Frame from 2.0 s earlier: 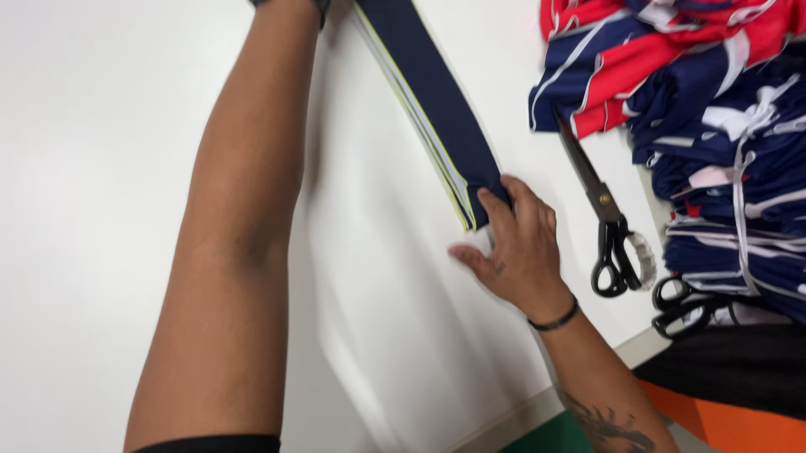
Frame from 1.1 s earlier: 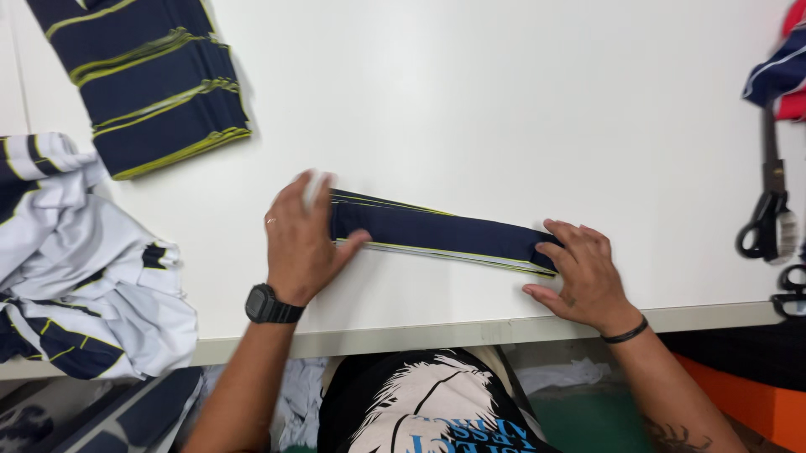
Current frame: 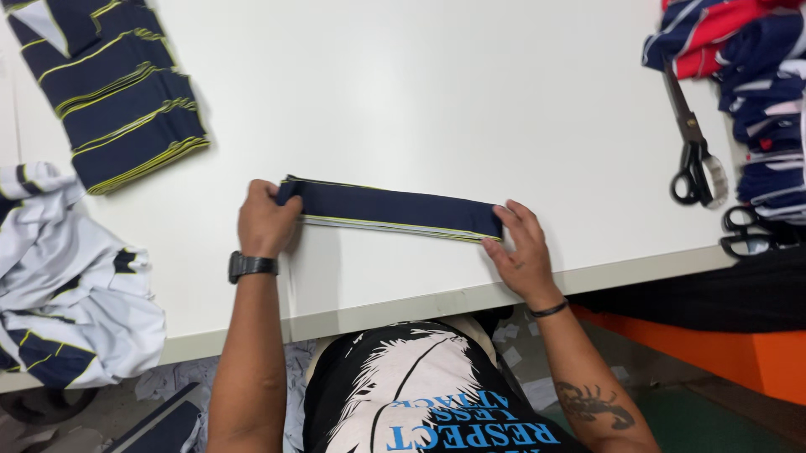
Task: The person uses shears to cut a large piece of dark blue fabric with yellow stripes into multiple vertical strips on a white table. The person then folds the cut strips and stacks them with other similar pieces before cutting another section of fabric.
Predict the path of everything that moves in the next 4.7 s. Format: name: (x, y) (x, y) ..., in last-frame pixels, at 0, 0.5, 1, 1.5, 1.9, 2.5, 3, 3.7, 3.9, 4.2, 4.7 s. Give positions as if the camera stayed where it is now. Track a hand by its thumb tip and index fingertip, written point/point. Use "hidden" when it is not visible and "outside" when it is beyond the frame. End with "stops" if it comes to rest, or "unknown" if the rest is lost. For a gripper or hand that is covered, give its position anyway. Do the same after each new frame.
bundle of navy fabric strips with yellow edges: (393, 209) (457, 207) (433, 202) (452, 217) (437, 219) (214, 201) (218, 177) stops
single navy strip with white underside: (60, 28) (60, 28) (60, 28) (60, 28) (60, 28) (60, 28) (60, 28) outside outside outside outside
left hand: (299, 200)/(277, 194) (432, 194)/(435, 151) (482, 218)/(491, 174) (425, 254)/(443, 178) (394, 246)/(405, 198) (191, 243)/(170, 211) (122, 111)/(110, 107) outside outside outside outside
right hand: (484, 242)/(496, 210) (471, 256)/(481, 224) (496, 241)/(510, 212) (479, 267)/(484, 213) (459, 250)/(440, 216) (246, 213)/(204, 201) (263, 170)/(256, 131) (300, 120)/(303, 108) stops

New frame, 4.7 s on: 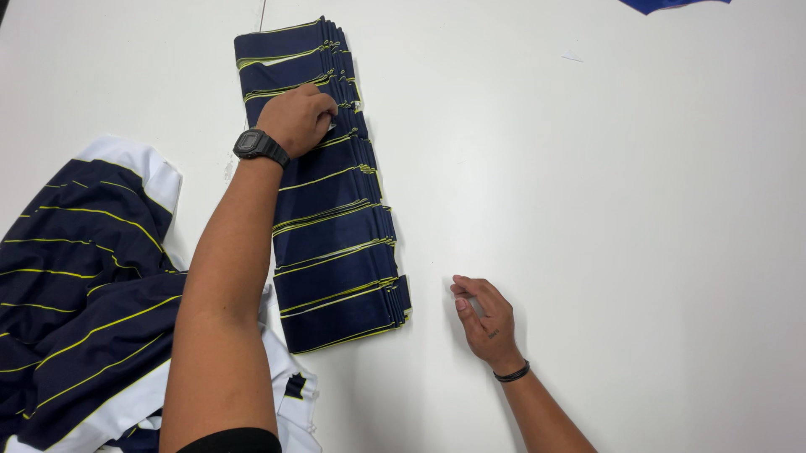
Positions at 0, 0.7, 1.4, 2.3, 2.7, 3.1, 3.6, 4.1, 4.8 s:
large navy fabric panel with yellow stripes and white border: (88, 321) (88, 321) (137, 336) (127, 406) (87, 235) (424, 226) outside (703, 300) (682, 352)
single navy strip with white underside: (306, 123) (210, 137) stops
left hand: (328, 116)/(331, 113) (338, 118)/(332, 115) (200, 399)/(178, 397) outside outside outside (350, 195)/(361, 160) outside/(441, 444) outside
right hand: (458, 297)/(456, 280) (456, 299)/(449, 290) (474, 281)/(467, 272) outside (188, 103)/(134, 81) outside outside outside outside

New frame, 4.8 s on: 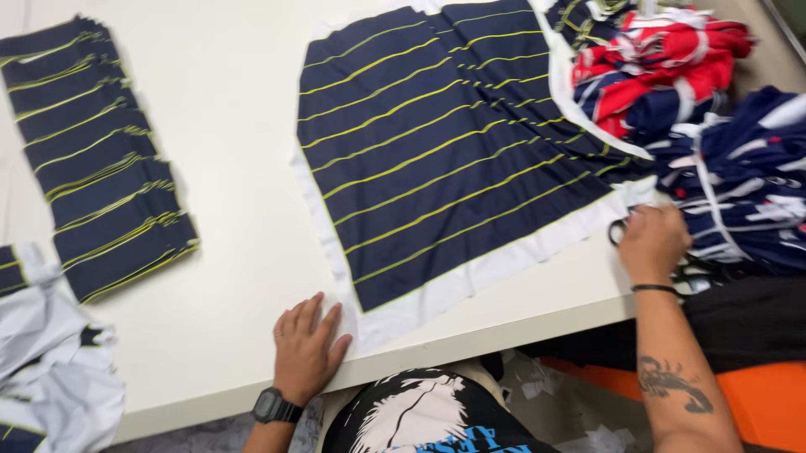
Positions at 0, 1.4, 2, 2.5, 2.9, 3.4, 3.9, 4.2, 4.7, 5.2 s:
large navy fabric panel with yellow stripes and white border: (453, 164) (448, 130) (453, 115) (430, 169) (427, 170) (443, 165) (427, 159) (429, 162) (449, 181) (444, 184)
large black-handled shears: (623, 229) (623, 229) (623, 229) (623, 229) (630, 238) (653, 237) stops
left hand: (347, 336)/(337, 307) (227, 53)/(195, 44) (321, 86)/(302, 57) (376, 377)/(358, 347) (337, 332)/(320, 335) (280, 155)/(283, 153) (285, 80)/(278, 70) (284, 101)/(270, 99) (318, 174)/(302, 172) (274, 180)/(261, 177)
right hand: (631, 218)/(637, 215) (514, 236)/(525, 212) (550, 222)/(567, 198) (631, 231)/(644, 224) (621, 244)/(644, 229) (370, 351)/(374, 327) (373, 360)/(371, 344) (374, 352)/(366, 332) (421, 330)/(424, 306) (640, 279)/(653, 267)

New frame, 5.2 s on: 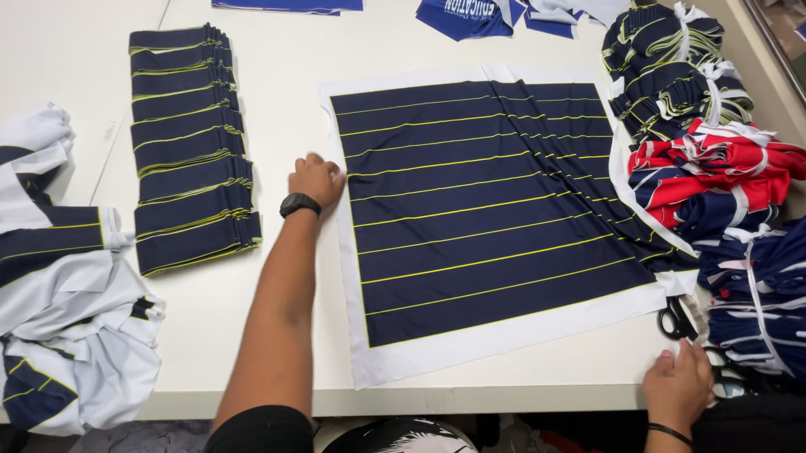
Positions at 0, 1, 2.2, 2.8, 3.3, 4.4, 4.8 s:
large navy fabric panel with yellow stripes and white border: (491, 214) (480, 217) (509, 263) (507, 270) (509, 268) (507, 256) (508, 242)
large black-handled shears: (676, 316) (684, 328) outside outside outside (415, 449) (409, 419)
left hand: (336, 172)/(325, 166) (361, 383)/(356, 359) (391, 401)/(391, 388) (395, 397)/(392, 392) stops
right hand: (664, 352)/(678, 343) (678, 336)/(694, 326) outside outside outside outside (431, 441)/outside

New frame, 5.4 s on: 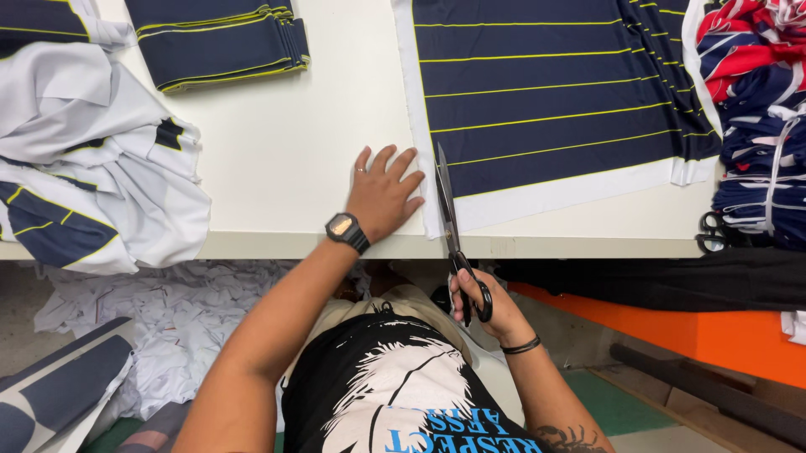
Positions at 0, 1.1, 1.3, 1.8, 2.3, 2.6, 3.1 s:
large navy fabric panel with yellow stripes and white border: (554, 82) (558, 75) (556, 73) (562, 60) stops
large black-handled shears: (453, 245) (449, 201) (448, 201) (449, 180) (442, 170) (441, 160) (438, 152)
left hand: (424, 203)/(421, 179) (421, 201)/(420, 177) (422, 202)/(420, 178) (422, 202)/(420, 176) (411, 147)/(411, 121) stops
right hand: (462, 271)/(453, 291) (455, 221)/(448, 249) (450, 223)/(451, 248) (452, 197)/(450, 225) (450, 183)/(444, 214) (449, 178)/(444, 208) (444, 166)/(440, 198)

